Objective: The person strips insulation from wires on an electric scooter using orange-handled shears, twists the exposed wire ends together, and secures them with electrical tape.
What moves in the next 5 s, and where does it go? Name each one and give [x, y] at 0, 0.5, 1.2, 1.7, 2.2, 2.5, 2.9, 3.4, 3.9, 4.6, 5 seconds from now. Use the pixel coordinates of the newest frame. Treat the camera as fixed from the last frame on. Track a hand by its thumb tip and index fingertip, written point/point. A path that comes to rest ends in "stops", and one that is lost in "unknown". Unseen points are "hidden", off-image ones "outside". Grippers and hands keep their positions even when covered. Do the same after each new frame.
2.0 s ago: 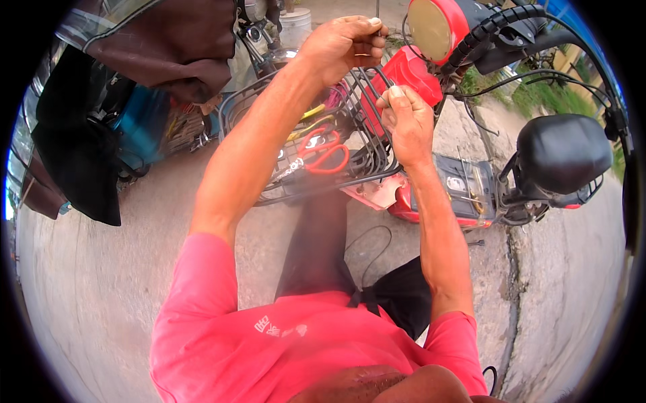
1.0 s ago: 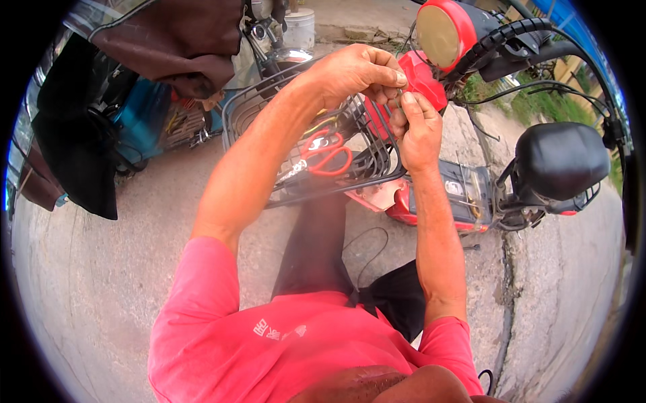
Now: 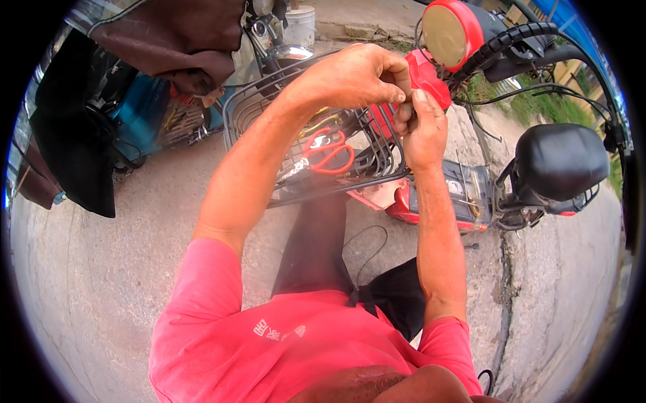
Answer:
thin red, green and black wire lead: [411, 98] [403, 96] [444, 147] [436, 143] [439, 149] [432, 180] [399, 179] [387, 160] [390, 158] [395, 157] [395, 166]
left hand: [401, 99]/[402, 92] [392, 81]/[395, 76] [394, 82]/[390, 73] [392, 84]/[389, 75] [390, 88]/[388, 78] [390, 91]/[386, 82] [378, 102]/[373, 89] [382, 110]/[382, 97] [435, 212]/[432, 186] [395, 153]/[390, 151] [387, 151]/[390, 162]
right hand: [420, 93]/[401, 96] [414, 102]/[404, 89] [452, 141]/[450, 130] [446, 138]/[443, 127] [449, 143]/[446, 133] [439, 172]/[435, 163] [410, 173]/[404, 167] [391, 157]/[384, 157] [392, 159]/[394, 153] [394, 162]/[398, 156] [401, 154]/[394, 160]

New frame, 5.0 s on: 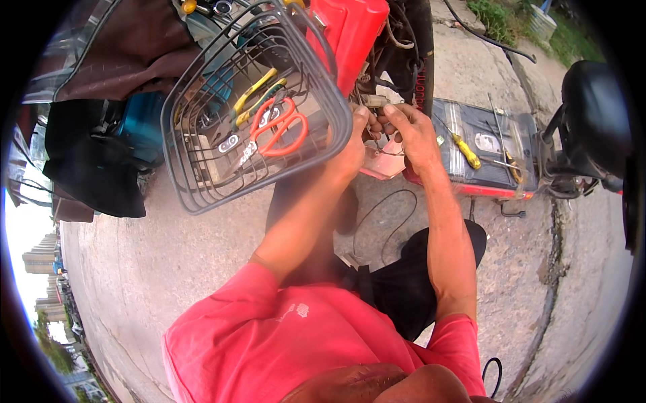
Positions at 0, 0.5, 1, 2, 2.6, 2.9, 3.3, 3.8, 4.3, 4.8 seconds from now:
thin red, green and black wire lead: [382, 126] [369, 132] [379, 124] [379, 143] [383, 145] [382, 147] [380, 155] [373, 160] [381, 166] [383, 165]
left hand: [361, 108]/[372, 120] [362, 116]/[371, 130] [379, 122]/[383, 135] [380, 149]/[387, 152] [386, 158]/[387, 164] [383, 156]/[382, 164] [372, 152]/[375, 160] [363, 150]/[371, 161] [377, 154]/[376, 152] [378, 156]/[380, 153]
right hand: [386, 108]/[383, 116] [375, 89]/[371, 99] [380, 84]/[374, 98] [381, 124]/[369, 117] [383, 139]/[376, 128] [385, 144]/[376, 130] [387, 144]/[379, 130] [383, 147]/[376, 134] [382, 144]/[379, 133] [383, 144]/[381, 132]

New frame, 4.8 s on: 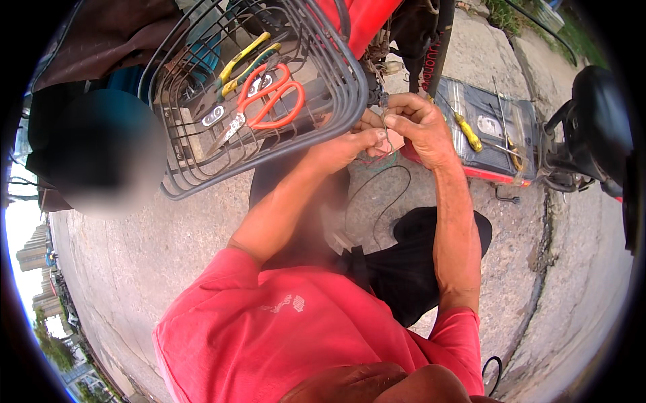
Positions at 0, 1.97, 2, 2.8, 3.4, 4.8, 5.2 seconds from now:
thin red, green and black wire lead: [387, 142] [387, 135] [387, 135] [388, 134] [401, 142] [405, 125] [415, 142]
left hand: [381, 132]/[383, 129] [378, 126]/[376, 125] [379, 126]/[377, 126] [379, 118]/[380, 122] [375, 118]/[374, 113] [380, 169]/[385, 189] [394, 114]/[401, 127]
right hand: [387, 119]/[385, 106] [387, 118]/[385, 114] [388, 118]/[385, 114] [396, 114]/[394, 115] [403, 120]/[390, 108] [434, 134]/[434, 128] [415, 159]/[411, 147]

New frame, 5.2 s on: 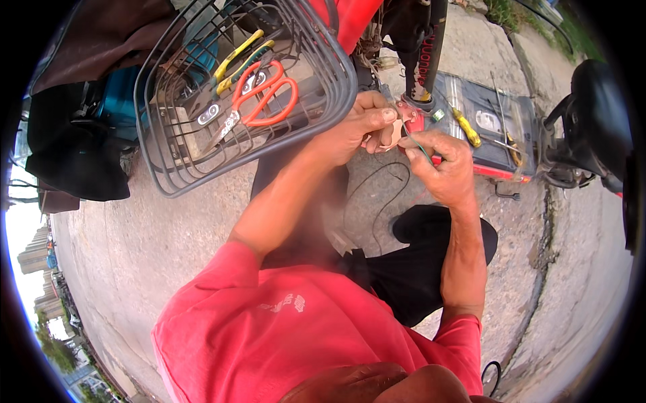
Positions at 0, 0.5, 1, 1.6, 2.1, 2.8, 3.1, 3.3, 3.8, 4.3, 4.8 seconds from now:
thin red, green and black wire lead: [411, 136] [398, 145] [408, 143] [410, 145] [409, 146] [393, 111] [383, 104] [384, 104] [392, 105] [387, 102] [384, 91]
left hand: [389, 108]/[397, 122] [391, 112]/[389, 122] [380, 115]/[376, 122] [380, 116]/[374, 120] [378, 119]/[374, 121] [389, 119]/[385, 120] [389, 114]/[390, 111] [388, 116]/[388, 113] [381, 80]/[381, 78] [370, 86]/[377, 86] [376, 80]/[385, 80]
right hand: [411, 153]/[407, 142] [408, 161]/[396, 150] [430, 155]/[417, 141] [419, 157]/[416, 144] [421, 164]/[416, 147] [404, 121]/[403, 106] [381, 94]/[379, 87] [380, 93]/[379, 87] [392, 91]/[391, 85] [388, 99]/[385, 95] [391, 84]/[394, 79]

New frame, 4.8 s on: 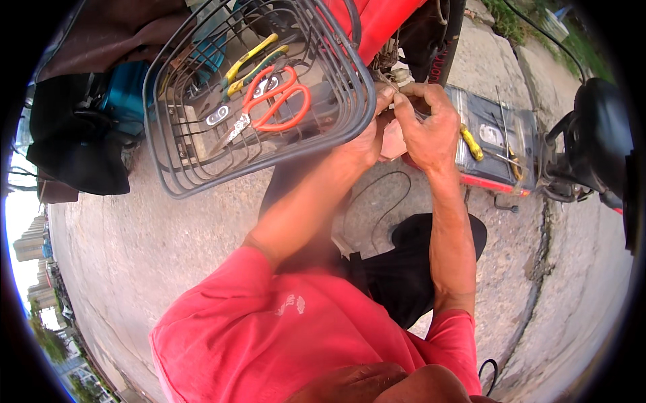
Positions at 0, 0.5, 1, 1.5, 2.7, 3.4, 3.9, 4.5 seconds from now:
left hand: [387, 92]/[396, 93] [384, 89]/[388, 85] [382, 88]/[388, 85] [382, 89]/[384, 85] [384, 86]/[390, 83] [379, 91]/[384, 87] stops
right hand: [402, 97]/[404, 92] [401, 82]/[405, 82] [400, 89]/[395, 95] [400, 86]/[402, 87] [399, 92]/[401, 94] [401, 82]/[399, 82] [391, 93]/[391, 92] [392, 93]/[391, 92]

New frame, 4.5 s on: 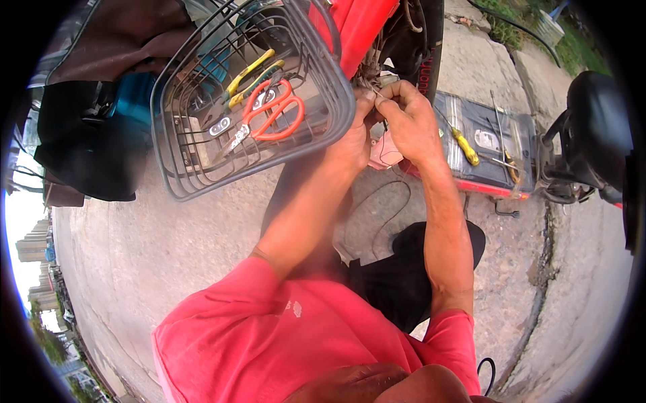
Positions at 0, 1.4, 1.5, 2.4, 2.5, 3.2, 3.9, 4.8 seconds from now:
orange-handled shears: [259, 117] [259, 117] [259, 117] [259, 117] [259, 117] [259, 117] [259, 117] [250, 93]
thin red, green and black wire lead: [378, 109] [379, 100] [377, 99] [374, 98] [374, 97] [377, 92] [375, 89] [370, 87]
left hand: [367, 95]/[372, 93] [366, 84]/[370, 93] [365, 85]/[370, 93] [362, 91]/[366, 92] [364, 91]/[367, 91] [374, 220]/[380, 207] [267, 114]/[264, 96] [245, 83]/[247, 64]
right hand: [381, 100]/[381, 100] [390, 89]/[390, 98] [384, 92]/[385, 101] [384, 96]/[383, 91] [385, 89]/[384, 90] [381, 87]/[376, 86] [380, 90]/[375, 86] [377, 91]/[370, 87]

